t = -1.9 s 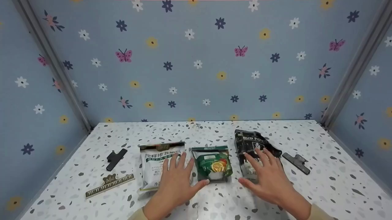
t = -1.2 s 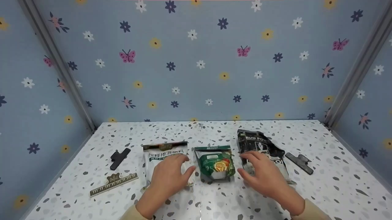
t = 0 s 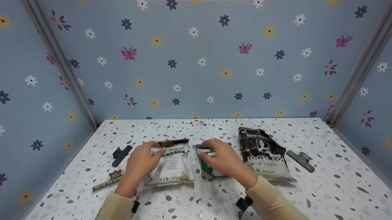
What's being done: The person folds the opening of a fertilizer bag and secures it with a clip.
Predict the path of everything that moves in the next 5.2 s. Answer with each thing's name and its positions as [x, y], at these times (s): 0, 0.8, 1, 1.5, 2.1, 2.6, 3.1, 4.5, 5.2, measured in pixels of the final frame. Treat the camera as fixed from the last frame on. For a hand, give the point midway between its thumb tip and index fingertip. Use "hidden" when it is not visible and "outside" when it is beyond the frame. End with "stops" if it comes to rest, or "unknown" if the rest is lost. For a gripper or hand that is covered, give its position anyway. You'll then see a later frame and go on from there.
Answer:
white fertilizer bag with green top: [168, 163] [168, 163] [167, 163] [168, 162] [168, 162] [168, 162] [168, 162] [165, 157] [165, 155]
left hand: [158, 144] [146, 140] [144, 141] [143, 141] [139, 139] [138, 134] [139, 131] [134, 129] [132, 129]
right hand: [195, 146] [180, 140] [181, 139] [182, 142] [181, 142] [183, 136] [184, 130] [182, 131] [180, 129]

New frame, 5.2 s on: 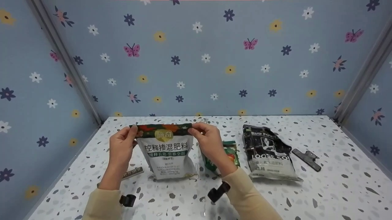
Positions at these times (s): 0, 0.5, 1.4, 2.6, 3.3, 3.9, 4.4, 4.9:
white fertilizer bag with green top: [167, 153] [168, 155] [169, 157] [166, 160] [163, 162] [168, 159] stops
left hand: [135, 126] [136, 126] [144, 130] [141, 131] stops
right hand: [184, 127] [184, 126] [182, 127] [155, 132] [148, 136] [166, 136] [178, 136] [180, 133]

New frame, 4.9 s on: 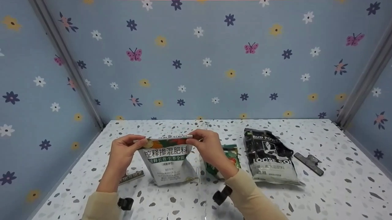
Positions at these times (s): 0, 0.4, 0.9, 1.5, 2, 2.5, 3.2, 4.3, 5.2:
black bag clip: hidden hidden hidden hidden [125, 158] [125, 158] [126, 156] [126, 163] [127, 166]
left hand: [142, 136] [143, 135] [142, 136] [143, 136] [127, 141] [122, 146] [121, 150] [117, 153] [120, 158]

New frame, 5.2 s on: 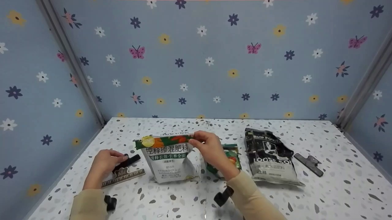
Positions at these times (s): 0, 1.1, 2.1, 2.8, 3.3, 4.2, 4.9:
black bag clip: [127, 163] [126, 150] [132, 133] [164, 129] [170, 135] [169, 138] [173, 132]
left hand: [121, 155] [122, 137] [123, 125] [156, 123] [161, 128] [161, 130] [143, 133]

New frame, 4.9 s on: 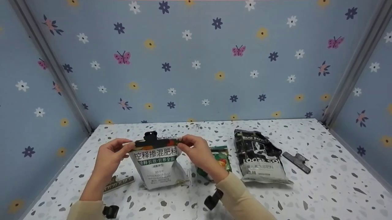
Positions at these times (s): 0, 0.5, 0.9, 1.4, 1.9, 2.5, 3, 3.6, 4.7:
left hand: [130, 140] [128, 138] [129, 137] [133, 141] [132, 145] [133, 148] [134, 147] [153, 140] [195, 140]
right hand: [173, 143] [173, 144] [175, 142] [176, 144] [171, 151] [168, 155] [169, 154] [195, 145] [224, 145]

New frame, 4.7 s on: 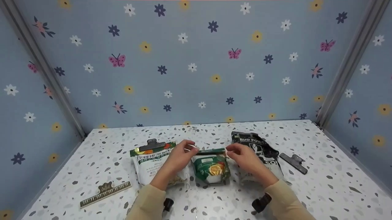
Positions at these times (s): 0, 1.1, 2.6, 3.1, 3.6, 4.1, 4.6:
right hand: [222, 148] [218, 148] [225, 139] [225, 139] [228, 140] stops

